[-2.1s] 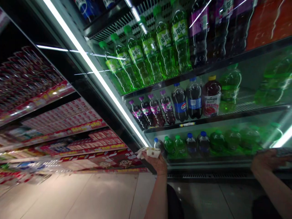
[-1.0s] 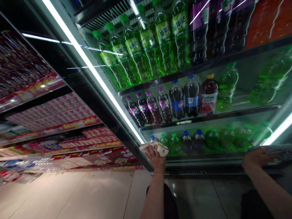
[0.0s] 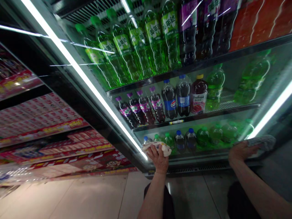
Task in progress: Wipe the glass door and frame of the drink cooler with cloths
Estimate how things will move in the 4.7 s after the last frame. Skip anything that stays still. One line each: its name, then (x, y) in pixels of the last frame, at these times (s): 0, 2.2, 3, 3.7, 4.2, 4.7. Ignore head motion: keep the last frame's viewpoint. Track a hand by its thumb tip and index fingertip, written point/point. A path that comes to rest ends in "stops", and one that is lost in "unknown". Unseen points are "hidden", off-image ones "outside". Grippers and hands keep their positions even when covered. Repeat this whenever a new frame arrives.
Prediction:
white cloth: (157, 148) (148, 148) (173, 153) (152, 157) (138, 160) (154, 147)
gray fluffy cloth: (260, 144) (244, 132) (194, 144) (252, 133) (251, 149) (203, 137)
left hand: (165, 152)/(160, 146) (159, 148)/(147, 146) (179, 160)/(184, 152) unknown
right hand: (243, 143)/(260, 144) (225, 137)/(239, 132) (196, 152)/(191, 148) (233, 138)/(250, 135) (232, 134)/(243, 130) (200, 147)/(197, 142)

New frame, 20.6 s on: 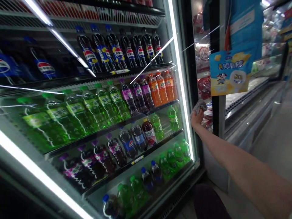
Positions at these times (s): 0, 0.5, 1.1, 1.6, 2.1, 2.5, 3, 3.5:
gray fluffy cloth: (200, 108) (179, 99) (84, 110) (44, 163) (57, 205) (128, 136) (184, 143) (194, 149)
right hand: (194, 110)/(199, 109) (172, 108)/(179, 102) (94, 130)/(84, 116) (66, 175)/(37, 174) (81, 198)/(67, 204) (135, 148)/(129, 140) (178, 154)/(181, 145) (187, 157)/(193, 149)

